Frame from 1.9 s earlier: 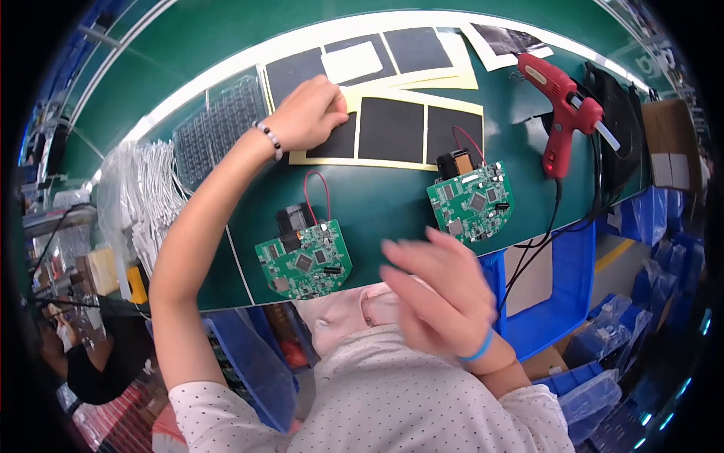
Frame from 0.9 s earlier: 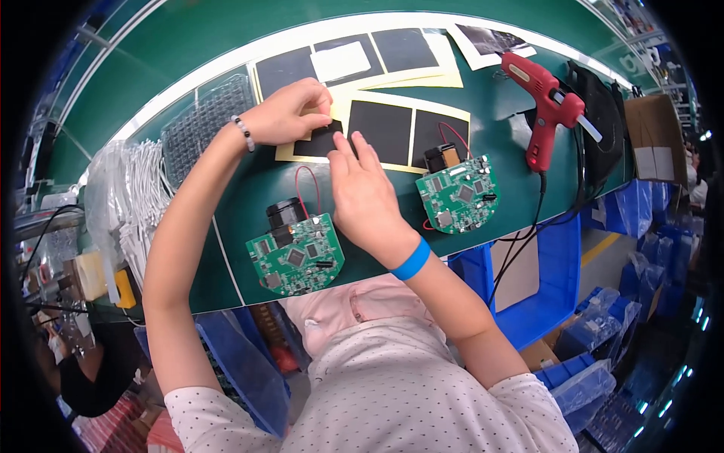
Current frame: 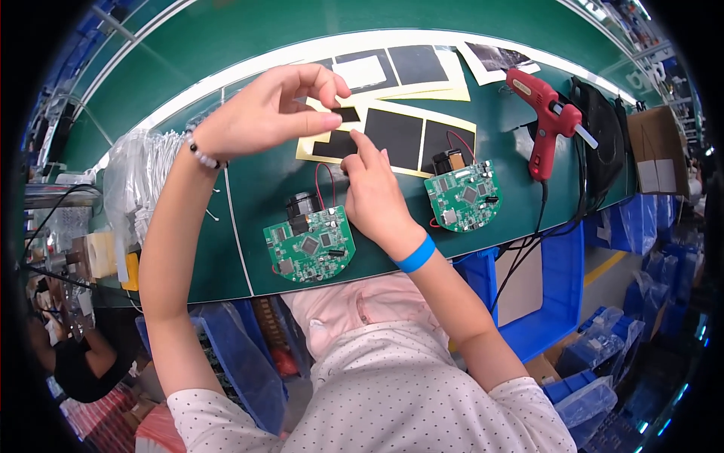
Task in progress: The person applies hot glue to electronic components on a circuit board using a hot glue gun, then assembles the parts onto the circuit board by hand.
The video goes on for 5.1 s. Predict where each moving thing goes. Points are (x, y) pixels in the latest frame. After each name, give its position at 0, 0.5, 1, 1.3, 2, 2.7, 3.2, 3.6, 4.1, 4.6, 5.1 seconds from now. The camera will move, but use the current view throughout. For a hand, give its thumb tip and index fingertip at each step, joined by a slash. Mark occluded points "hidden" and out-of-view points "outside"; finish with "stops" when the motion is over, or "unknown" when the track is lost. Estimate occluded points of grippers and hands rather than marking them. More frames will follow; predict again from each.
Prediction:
green circuit board with black lens and red wire: (463, 195) (463, 195) (463, 195) (463, 195) (463, 195) (458, 203) (444, 252) (444, 256) stops
small black tape piece: (346, 114) (387, 202) (406, 207) (384, 244) (415, 284) (433, 308) (418, 295) (420, 288) hidden hidden hidden
left hand: (332, 128)/(317, 111) (372, 210)/(346, 194) (386, 204)/(382, 184) (391, 169)/(397, 131) (408, 167)/(415, 134) (445, 275)/(436, 230) (424, 246)/(400, 202) (429, 243)/(429, 220) (429, 237)/(429, 231) stops
right hand: (354, 181)/(349, 164) (387, 223)/(389, 186) (409, 215)/(418, 214) (395, 245)/(406, 240) (372, 226)/(405, 214) (460, 225)/(489, 156) (446, 274)/(475, 216) (451, 285)/(474, 224) (465, 236)/(466, 230) stops

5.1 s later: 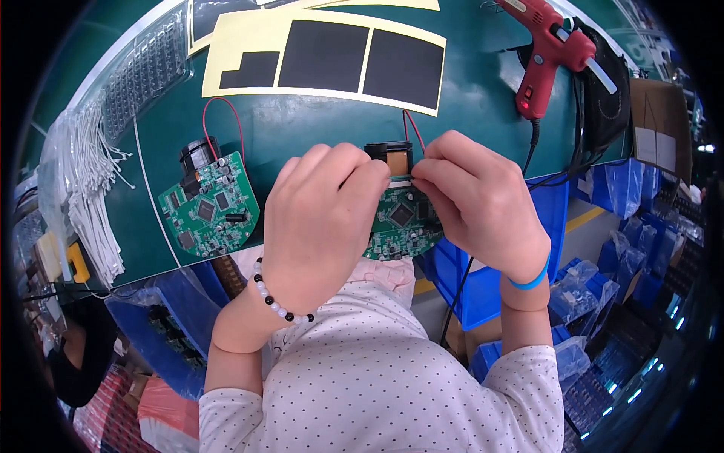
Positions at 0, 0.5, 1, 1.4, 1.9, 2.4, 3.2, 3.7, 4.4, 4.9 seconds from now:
left hand: (375, 185)/(375, 176) (377, 169)/(389, 145) (384, 190)/(390, 174) (382, 184)/(391, 168) (377, 176)/(388, 164) (374, 179)/(387, 166) (378, 176)/(387, 167) (384, 173)/(391, 163) (376, 182)/(388, 169) (378, 179)/(389, 167)
right hand: (430, 186)/(426, 173) (429, 230)/(438, 209) (425, 227)/(432, 210) (425, 230)/(429, 210) unknown

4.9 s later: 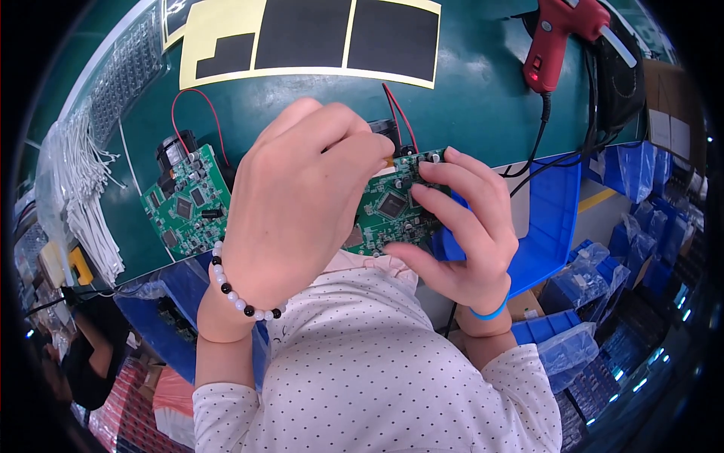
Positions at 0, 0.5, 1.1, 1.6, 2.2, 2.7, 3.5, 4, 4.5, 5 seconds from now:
green circuit board with black lens and red wire: (393, 202) (393, 201) (387, 199) (423, 200) (399, 201) (397, 199) stops
left hand: (365, 162)/(377, 147) (367, 159)/(378, 145) (362, 157)/(371, 147) (385, 169)/(392, 154) (370, 165)/(374, 151) (366, 158)/(371, 145) (362, 172)/(379, 153) (364, 169)/(372, 152) (358, 180)/(360, 169) (356, 179)/(352, 165)
right hand: (395, 242)/(418, 195) (407, 262)/(439, 207) (402, 259)/(431, 212) (415, 249)/(447, 190) (408, 246)/(441, 177) (408, 250)/(443, 185) (406, 255)/(440, 187) (409, 253)/(438, 185) (422, 177)/(431, 150) (414, 162)/(418, 154)

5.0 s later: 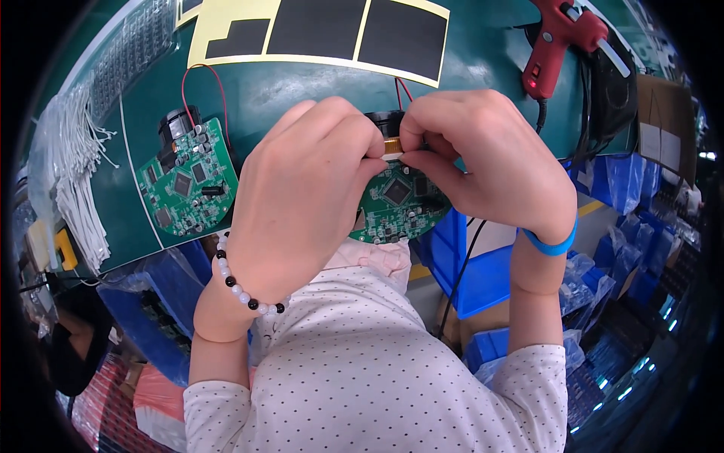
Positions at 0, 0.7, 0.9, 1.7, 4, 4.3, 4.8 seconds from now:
green circuit board with black lens and red wire: (398, 189) (427, 207) (426, 206) (395, 191) (393, 192) (396, 191) (401, 191)
left hand: (362, 167)/(361, 152) (394, 163)/(388, 156) (392, 162)/(387, 155) (353, 134)/(370, 110) (339, 220)/(351, 169) (342, 164)/(359, 123) (378, 152)/(385, 130)
right hand: (420, 154)/(426, 146) (442, 152)/(445, 145) (444, 156)/(446, 147) (419, 158)/(433, 150) unknown

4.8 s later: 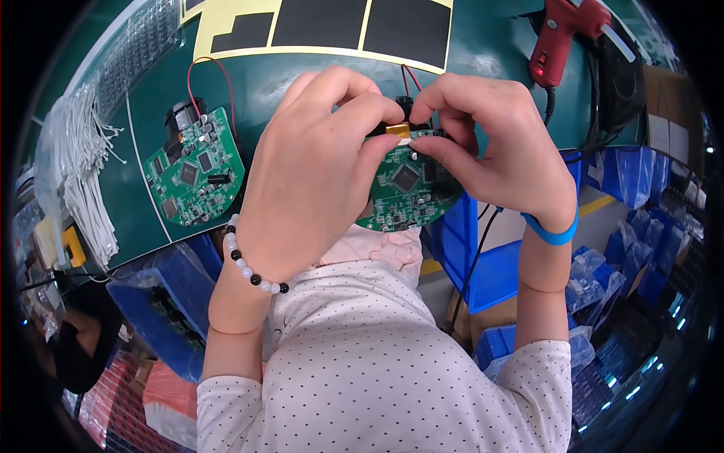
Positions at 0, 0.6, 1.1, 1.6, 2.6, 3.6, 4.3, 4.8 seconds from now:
small black tape piece: hidden hidden hidden hidden hidden (432, 136) (429, 137) (420, 153)
left hand: (383, 138)/(389, 116) (375, 153)/(382, 142) (363, 164)/(378, 144) (360, 170)/(390, 148) (360, 172)/(383, 151) (366, 173)/(376, 151) (373, 147)/(396, 109) (378, 149)/(392, 134)
right hand: (428, 145)/(433, 124) (425, 149)/(421, 136) (436, 151)/(430, 132) (380, 241)/(378, 216) (438, 229)/(430, 215) (431, 183)/(417, 142) (432, 175)/(415, 145) (436, 172)/(420, 145)

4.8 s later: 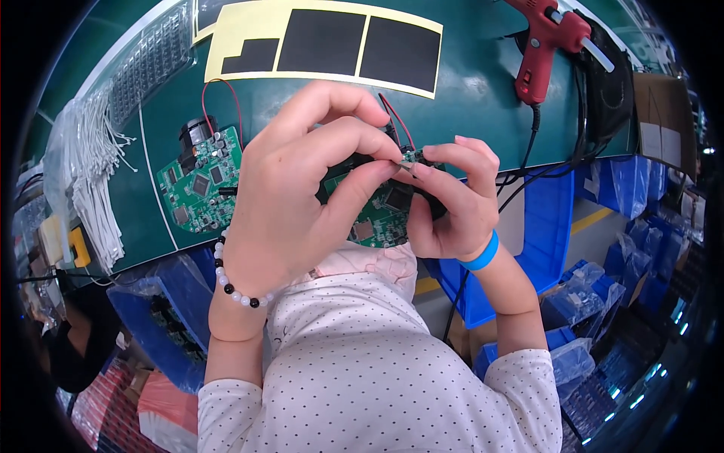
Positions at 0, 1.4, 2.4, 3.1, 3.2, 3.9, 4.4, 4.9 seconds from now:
small black tape piece: (407, 170) (410, 197) (421, 199) (416, 175) (411, 181) (411, 183) (408, 185) (403, 186)
left hand: (369, 167)/(381, 153) (386, 220)/(402, 202) (352, 219)/(378, 173) (357, 218)/(372, 180) (354, 219)/(374, 182) (357, 225)/(381, 187) (354, 222)/(382, 186) (357, 222)/(375, 189)
right hand: (424, 188)/(407, 163) (416, 204)/(420, 199) (429, 201)/(432, 195) (424, 179)/(433, 193) (420, 178)/(428, 195) (419, 183)/(424, 199) (415, 187)/(425, 197) (409, 189)/(423, 199)

